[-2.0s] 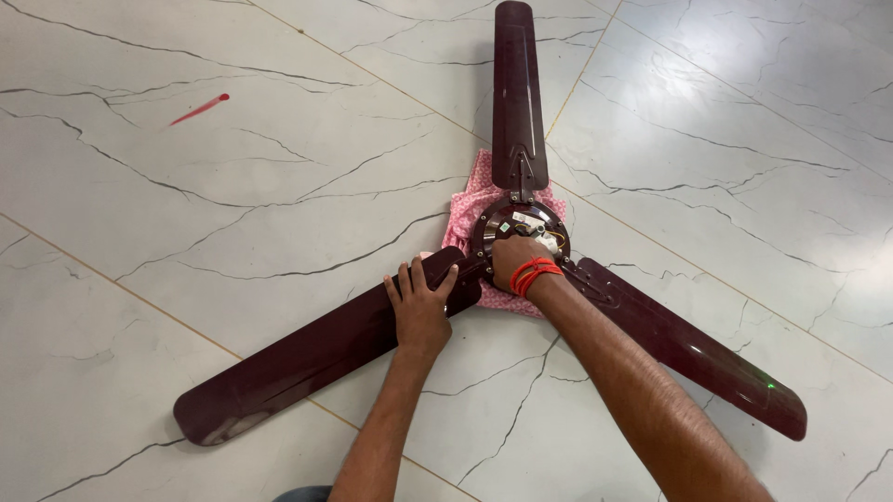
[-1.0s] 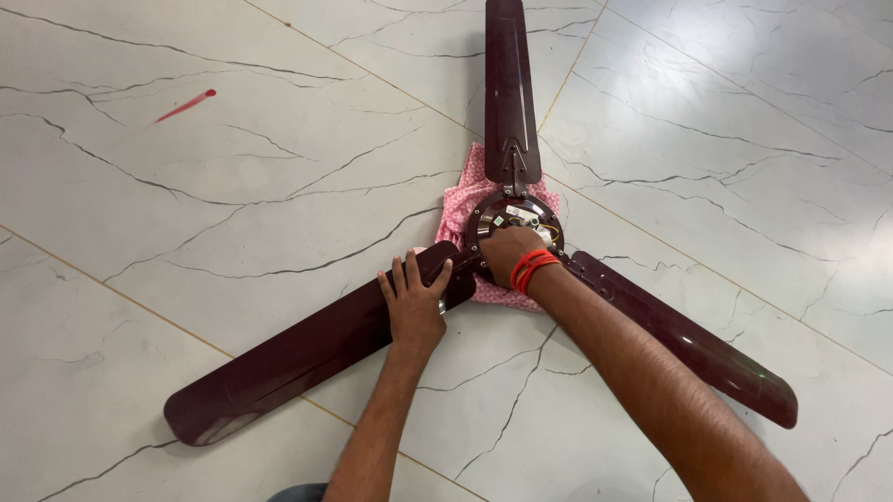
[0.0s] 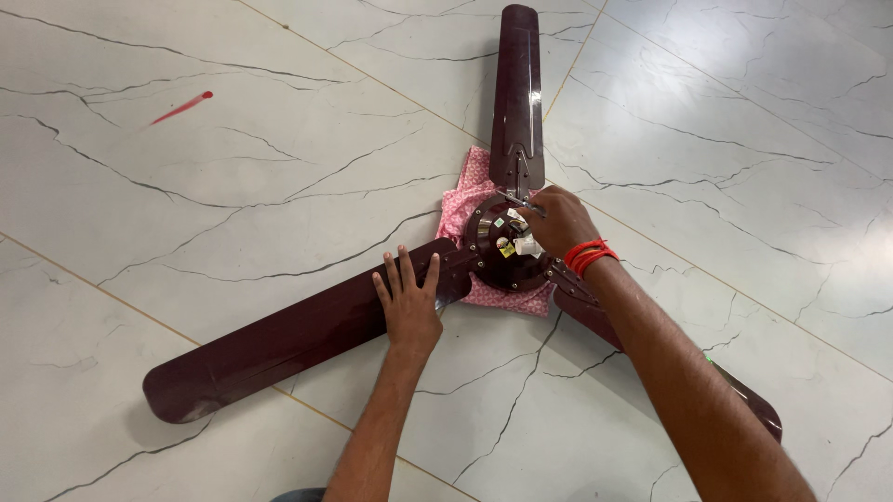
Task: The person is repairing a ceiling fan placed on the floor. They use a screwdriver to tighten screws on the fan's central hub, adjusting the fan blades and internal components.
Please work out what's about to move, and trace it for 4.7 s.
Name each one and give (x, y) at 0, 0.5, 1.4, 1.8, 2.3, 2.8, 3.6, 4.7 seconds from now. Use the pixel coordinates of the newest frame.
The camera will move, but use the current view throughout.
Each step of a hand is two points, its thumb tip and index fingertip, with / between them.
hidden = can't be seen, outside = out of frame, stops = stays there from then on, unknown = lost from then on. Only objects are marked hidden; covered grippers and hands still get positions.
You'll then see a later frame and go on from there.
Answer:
small tester screwdriver with red cap: (527, 206) (518, 217) (501, 244) (493, 248) (487, 247) (485, 247) (482, 248) (475, 242)
right hand: (519, 207)/(531, 211) (514, 223)/(521, 227) (507, 242)/(522, 254) (500, 249)/(512, 254) (494, 247)/(503, 249) (492, 247)/(505, 251) (491, 249)/(497, 248) (478, 232)/(478, 233)

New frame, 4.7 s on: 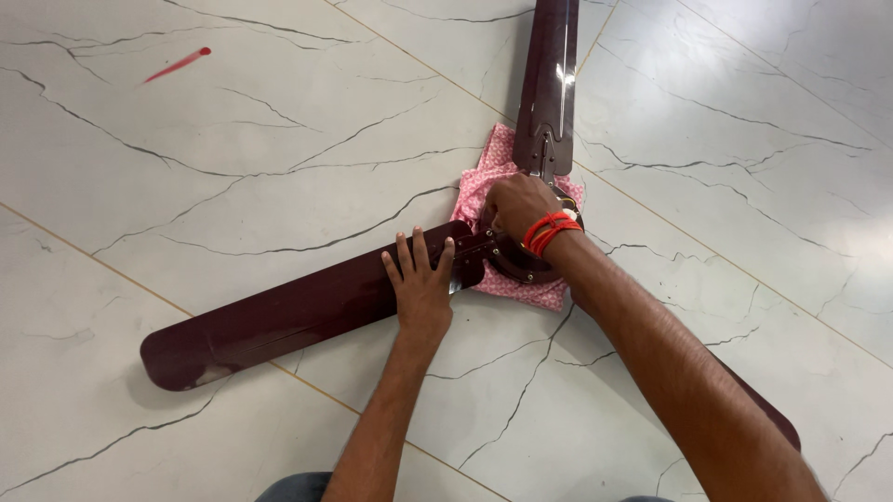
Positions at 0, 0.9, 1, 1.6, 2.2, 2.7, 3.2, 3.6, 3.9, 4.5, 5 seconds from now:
small tester screwdriver with red cap: (494, 223) hidden hidden hidden (502, 221) (501, 222) (499, 224) hidden hidden hidden (593, 236)
right hand: (498, 213)/(497, 214) (498, 217)/(502, 218) (491, 220)/(503, 210) (507, 220)/(498, 225) (513, 219)/(514, 216) (502, 222)/(487, 228) (502, 224)/(491, 221) (497, 214)/(503, 219) (499, 225)/(498, 224) (499, 213)/(509, 216) (571, 233)/(585, 262)

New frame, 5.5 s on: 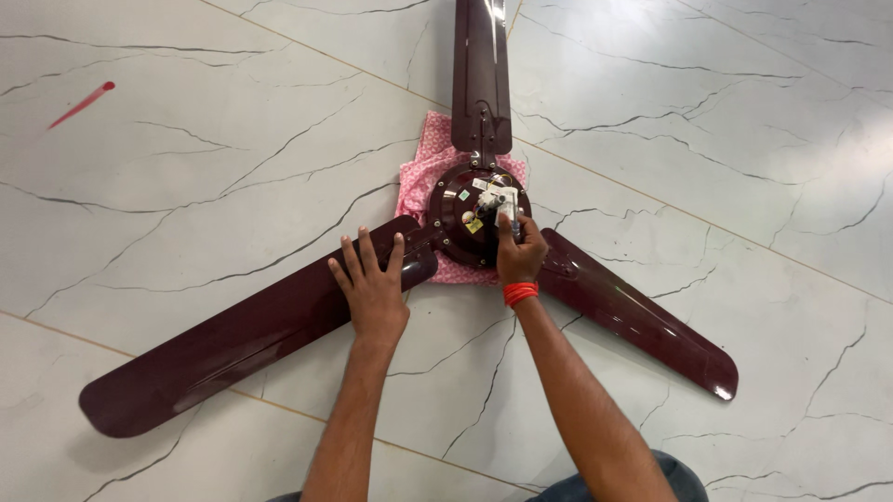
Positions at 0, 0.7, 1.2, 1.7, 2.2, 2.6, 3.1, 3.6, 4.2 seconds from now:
right hand: (502, 214)/(507, 221) (502, 212)/(510, 232) (511, 209)/(513, 238) (508, 219)/(505, 234) (497, 221)/(497, 221) (490, 226)/(513, 243) (499, 225)/(521, 243) (498, 221)/(519, 239) (533, 223)/(511, 220)

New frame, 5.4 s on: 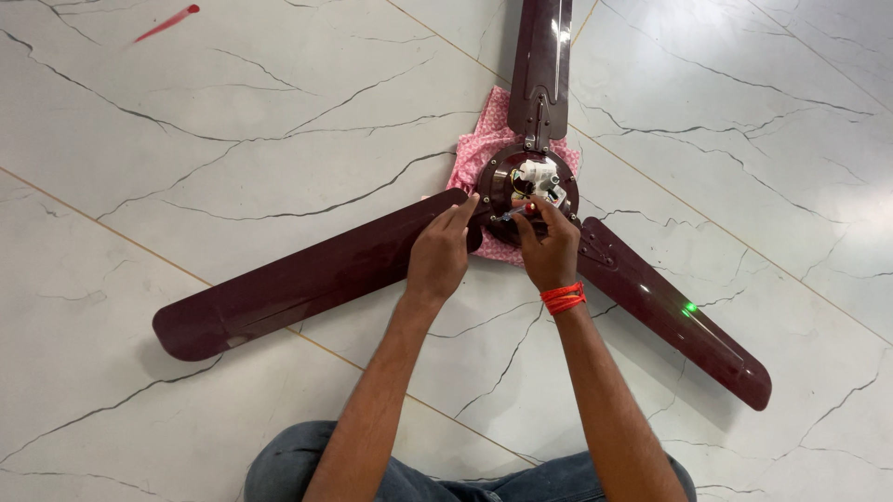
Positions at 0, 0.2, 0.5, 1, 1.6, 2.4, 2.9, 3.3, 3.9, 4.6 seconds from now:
small tester screwdriver with red cap: (515, 213) (516, 213) (518, 213) (510, 219) (499, 226) (495, 208) (508, 214) hidden hidden hidden
left hand: (464, 229)/(473, 195) (458, 227)/(473, 197) (455, 230)/(473, 198) (502, 250)/(520, 212) (500, 248)/(504, 230) (508, 216)/(498, 201) (518, 220)/(521, 202) (510, 211)/(527, 180) (475, 203)/(462, 196) (497, 196)/(498, 179)
right hand: (516, 215)/(523, 197) (517, 216)/(524, 198) (516, 216)/(523, 201) (502, 230)/(509, 215) (492, 265)/(493, 262) stops

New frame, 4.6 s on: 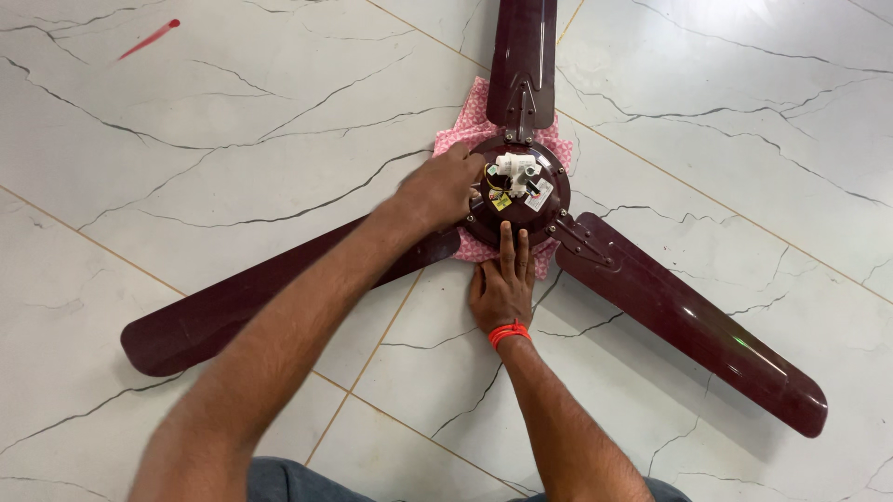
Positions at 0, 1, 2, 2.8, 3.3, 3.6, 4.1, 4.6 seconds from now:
left hand: (473, 195)/(474, 177) (487, 209)/(483, 189) (473, 200)/(489, 168) (487, 204)/(497, 170) (469, 211)/(509, 193) (473, 195)/(465, 188) (488, 196)/(462, 190) (464, 197)/(451, 198)

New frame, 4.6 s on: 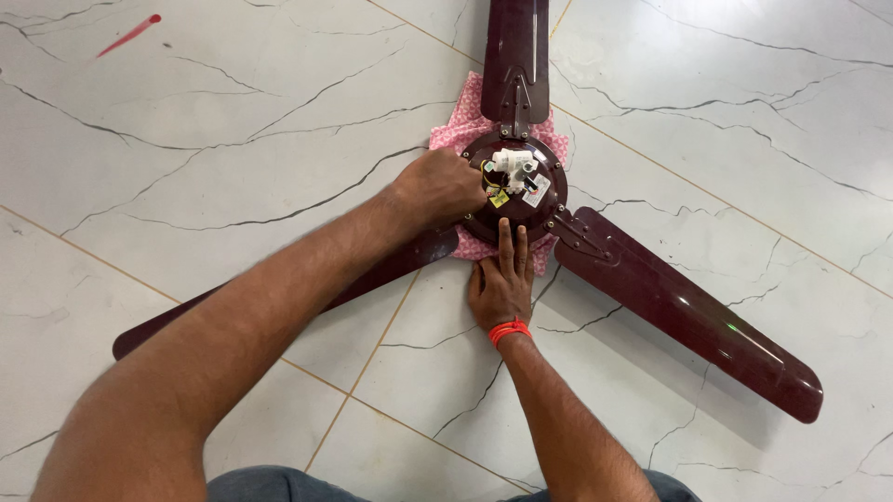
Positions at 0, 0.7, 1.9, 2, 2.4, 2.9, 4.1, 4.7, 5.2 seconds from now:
left hand: (465, 196)/(452, 197) (461, 203)/(458, 197) (482, 208)/(470, 193) (482, 209)/(469, 193) (480, 213)/(474, 193) (484, 213)/(468, 187) (468, 168)/(485, 177) (475, 212)/(482, 191) (458, 197)/(456, 177)

